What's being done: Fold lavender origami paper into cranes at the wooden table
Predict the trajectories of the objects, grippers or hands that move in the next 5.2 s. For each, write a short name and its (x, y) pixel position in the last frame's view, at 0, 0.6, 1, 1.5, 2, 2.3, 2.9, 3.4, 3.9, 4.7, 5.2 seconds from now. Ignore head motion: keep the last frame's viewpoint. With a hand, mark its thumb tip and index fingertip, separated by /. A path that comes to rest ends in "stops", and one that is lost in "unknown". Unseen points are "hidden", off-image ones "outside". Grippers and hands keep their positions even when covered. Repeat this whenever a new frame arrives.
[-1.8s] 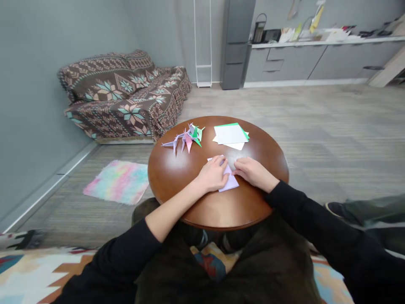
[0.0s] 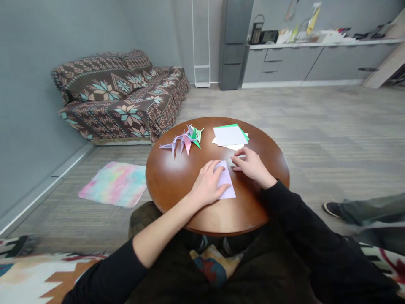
lavender origami paper: (226, 180) (222, 176) (214, 168) (216, 166) (219, 177) (217, 175) (216, 176) (219, 168) stops
left hand: (229, 187)/(227, 172) (227, 182)/(223, 164) (214, 161)/(220, 160) (213, 161)/(218, 161) (215, 163)/(218, 170) (213, 161)/(216, 169) (208, 155)/(212, 162) (216, 163)/(218, 168) (217, 165)/(219, 170) stops
right hand: (231, 157)/(236, 157) (235, 152)/(236, 154) (227, 152)/(222, 156) (223, 159)/(225, 165) (225, 168)/(229, 173) (224, 170)/(227, 174) (221, 172)/(226, 178) (224, 167)/(228, 174) (223, 168)/(227, 175) (223, 169)/(226, 175) (222, 167)/(224, 172)

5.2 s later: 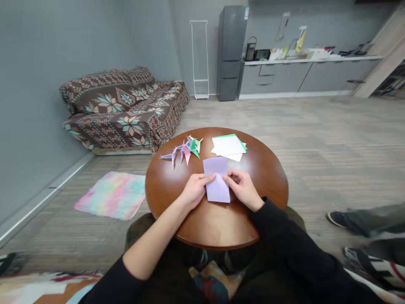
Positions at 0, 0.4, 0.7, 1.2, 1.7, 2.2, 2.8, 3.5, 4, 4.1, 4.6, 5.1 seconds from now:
left hand: (218, 175)/(220, 178) (218, 174)/(220, 178) (196, 159)/(199, 159) (212, 173)/(213, 173) (212, 176)/(210, 176) (198, 163)/(197, 162) (212, 175)/(210, 179) (221, 179)/(223, 180) (209, 174)/(211, 173) (209, 174)/(210, 169) (211, 173)/(213, 170) (218, 172)/(219, 173)
right hand: (221, 177)/(223, 182) (212, 184)/(212, 181) (214, 194)/(216, 193) (215, 190)/(215, 187) (217, 189)/(216, 185) (215, 197)/(218, 195) (222, 176)/(222, 181) (221, 179)/(228, 184) (231, 172)/(236, 173) (232, 173)/(232, 171) (230, 173)/(231, 168) (228, 173)/(226, 175)

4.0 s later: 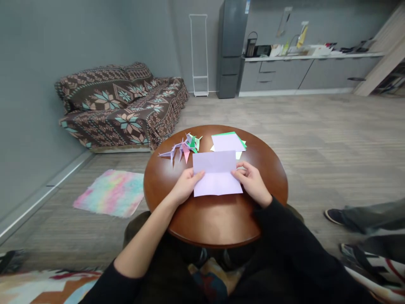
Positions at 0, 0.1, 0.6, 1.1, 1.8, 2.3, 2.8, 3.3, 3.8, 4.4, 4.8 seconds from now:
lavender origami paper: (217, 174) (217, 174) (216, 181) (220, 179) (221, 177) (221, 176) (221, 179) (222, 174) (222, 178) stops
left hand: (208, 173)/(210, 172) (208, 173)/(209, 167) (210, 172)/(212, 168) (218, 171)/(219, 171) (219, 173)/(221, 174) (218, 172)/(221, 172) (219, 173)/(222, 173) (217, 168)/(216, 168) (218, 170)/(217, 166) (220, 172)/(220, 169) (220, 174)/(220, 171)
right hand: (230, 171)/(235, 171) (231, 171)/(232, 170) (229, 171)/(230, 166) (227, 172)/(225, 173) (227, 173)/(224, 176) (227, 173)/(224, 176) (225, 173)/(223, 176) (226, 171)/(224, 170) (226, 170)/(229, 171) (226, 169)/(231, 165) (221, 170)/(223, 164)

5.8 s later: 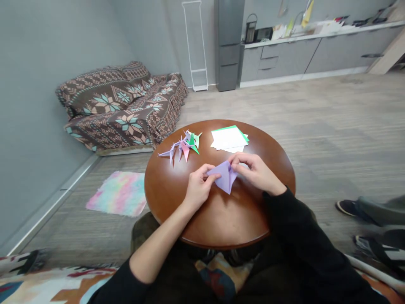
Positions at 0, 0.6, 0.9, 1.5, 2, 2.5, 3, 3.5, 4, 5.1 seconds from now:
lavender origami paper: (225, 177) (223, 180) (225, 181) (227, 182) (227, 180) (225, 178) (231, 185) (230, 184) (226, 188) (221, 193)
left hand: (220, 174)/(220, 173) (219, 174)/(216, 171) (221, 174)/(217, 170) (222, 175)/(218, 172) (221, 174)/(217, 171) (219, 173)/(215, 171) (226, 181)/(223, 174) (220, 173)/(219, 170) (218, 173)/(217, 174) (212, 169)/(211, 171)
right hand: (232, 167)/(235, 174) (224, 174)/(224, 172) (225, 173)/(225, 173) (228, 171)/(231, 171) (228, 169)/(230, 170) (237, 160)/(239, 162) (229, 170)/(230, 171) (222, 172)/(221, 176) (219, 173)/(218, 177) (215, 178)/(215, 183)

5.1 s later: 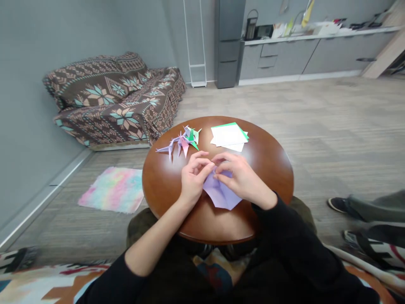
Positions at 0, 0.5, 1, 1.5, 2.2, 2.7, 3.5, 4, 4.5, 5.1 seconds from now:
lavender origami paper: (221, 188) (226, 188) (221, 178) (216, 179) (215, 181) (215, 181) (217, 181) (222, 172) (224, 170) (224, 180)
left hand: (213, 165)/(212, 167) (223, 170)/(217, 171) (222, 171)/(218, 167) (219, 169)/(216, 167) (219, 170)/(216, 167) (223, 173)/(213, 162) (220, 177)/(215, 163) (213, 173)/(208, 162) (216, 169)/(213, 170) (222, 180)/(219, 181)
right hand: (215, 173)/(215, 179) (222, 170)/(223, 169) (224, 163)/(227, 166) (220, 168)/(222, 171) (224, 170)/(225, 173) (225, 171)/(227, 176) (225, 173)/(228, 177) (235, 165)/(238, 169) (234, 165)/(236, 169) (223, 180)/(223, 181)

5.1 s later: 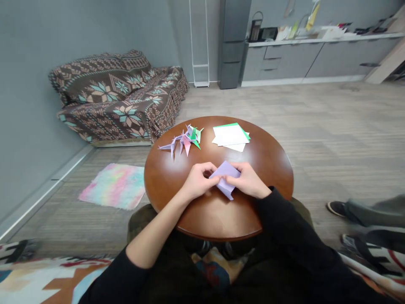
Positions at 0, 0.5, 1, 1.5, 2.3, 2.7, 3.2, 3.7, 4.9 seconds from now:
lavender origami paper: (225, 178) (220, 171) (219, 176) (239, 163) (225, 160) (224, 155) (222, 172) (224, 173) (224, 169)
left hand: (223, 178)/(220, 179) (217, 172)/(213, 174) (219, 175)/(220, 174) (209, 169)/(208, 171) (214, 164)/(214, 163) (210, 158)/(208, 161) (223, 173)/(221, 164) (223, 174)/(221, 165) (220, 170)/(216, 162)
right hand: (225, 179)/(224, 179) (240, 163)/(240, 164) (226, 171)/(228, 174) (244, 161)/(246, 165) (236, 161)/(236, 168) (232, 166)/(240, 150) (230, 168)/(232, 167) (230, 176)/(232, 169) (228, 168)/(233, 160)

